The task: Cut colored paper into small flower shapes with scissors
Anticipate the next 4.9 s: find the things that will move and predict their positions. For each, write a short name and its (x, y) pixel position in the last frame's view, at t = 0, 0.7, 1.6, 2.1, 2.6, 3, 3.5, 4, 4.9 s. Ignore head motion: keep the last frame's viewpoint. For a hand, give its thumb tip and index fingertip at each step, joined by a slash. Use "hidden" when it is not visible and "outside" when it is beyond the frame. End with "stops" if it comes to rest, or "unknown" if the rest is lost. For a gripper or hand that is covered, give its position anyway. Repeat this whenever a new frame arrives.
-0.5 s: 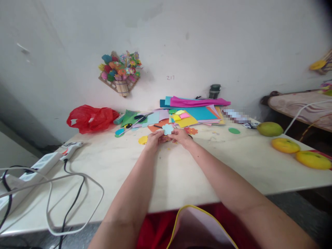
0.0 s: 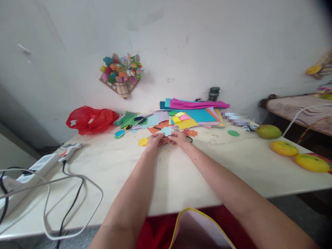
light blue paper flower: (167, 131) (168, 128) (169, 129) (170, 129) (172, 131) (170, 132) (201, 130) (200, 133) (200, 133)
yellow paper flower: hidden hidden hidden hidden (170, 137) (169, 138) (166, 132) stops
black-handled scissors: (187, 139) (187, 139) (187, 139) (187, 139) (187, 139) (187, 139) (187, 139) (183, 137) (182, 134)
right hand: (168, 137)/(168, 137) (169, 134)/(167, 134) (170, 134)/(168, 135) (171, 134)/(169, 134) (174, 135)/(171, 131) (173, 135)/(169, 132) (197, 134)/(196, 131) (183, 137)/(183, 134) (181, 139)/(179, 132)

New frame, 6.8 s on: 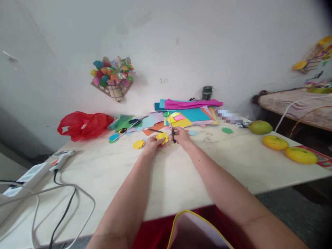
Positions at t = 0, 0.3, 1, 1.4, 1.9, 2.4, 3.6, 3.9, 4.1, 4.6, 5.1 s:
yellow paper flower: (162, 138) (159, 136) (155, 133) stops
black-handled scissors: (173, 132) (171, 132) (169, 137) (169, 140) stops
left hand: (166, 139)/(165, 139) (163, 137)/(162, 135) (159, 134)/(158, 133) stops

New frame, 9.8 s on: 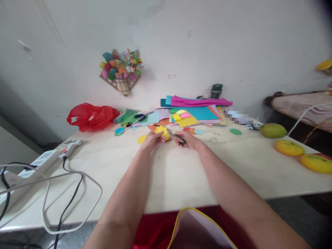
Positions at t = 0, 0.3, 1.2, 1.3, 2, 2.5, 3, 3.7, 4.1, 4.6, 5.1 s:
yellow paper flower: (162, 131) (162, 131) (167, 135) (167, 135) (166, 135) (166, 135) (166, 136) (166, 135) (166, 132) (167, 132) (166, 139)
black-handled scissors: (175, 136) (176, 133) (177, 130) (177, 130) (177, 130) (177, 130) (176, 130) (177, 129) (179, 128) (176, 129) (175, 130)
left hand: (165, 132)/(163, 135) (165, 133)/(165, 134) (170, 138)/(169, 138) (170, 138)/(169, 139) (170, 138)/(169, 138) (170, 139)/(169, 139) (170, 139)/(169, 139) (169, 137)/(168, 138) (169, 135)/(169, 134) (169, 135)/(167, 133) (169, 135)/(166, 137)
right hand: (173, 138)/(175, 140) (172, 135)/(174, 136) (172, 136)/(173, 130) (171, 137)/(173, 130) (172, 137)/(173, 130) (171, 137)/(172, 131) (171, 137)/(172, 131) (173, 136)/(174, 130) (173, 134)/(175, 128) (170, 135)/(172, 129) (170, 136)/(172, 130)

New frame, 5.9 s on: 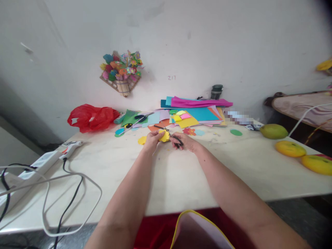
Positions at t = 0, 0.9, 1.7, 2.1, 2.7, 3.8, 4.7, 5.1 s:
right hand: (169, 138)/(172, 141) (168, 140)/(172, 142) (169, 140)/(173, 141) (169, 139)/(173, 142) (168, 140)/(172, 142) (169, 139)/(173, 135) (170, 137)/(172, 133) (170, 138)/(171, 141)

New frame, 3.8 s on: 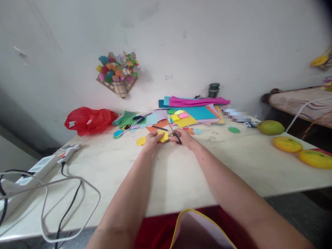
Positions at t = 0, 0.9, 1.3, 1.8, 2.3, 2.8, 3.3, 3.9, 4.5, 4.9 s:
right hand: (168, 139)/(172, 135) (168, 137)/(171, 133) (168, 138)/(170, 141) (168, 139)/(170, 142) (167, 140)/(170, 142) (167, 140)/(170, 141) (169, 139)/(172, 134) (170, 137)/(173, 131) (167, 137)/(171, 140) (168, 138)/(171, 141)

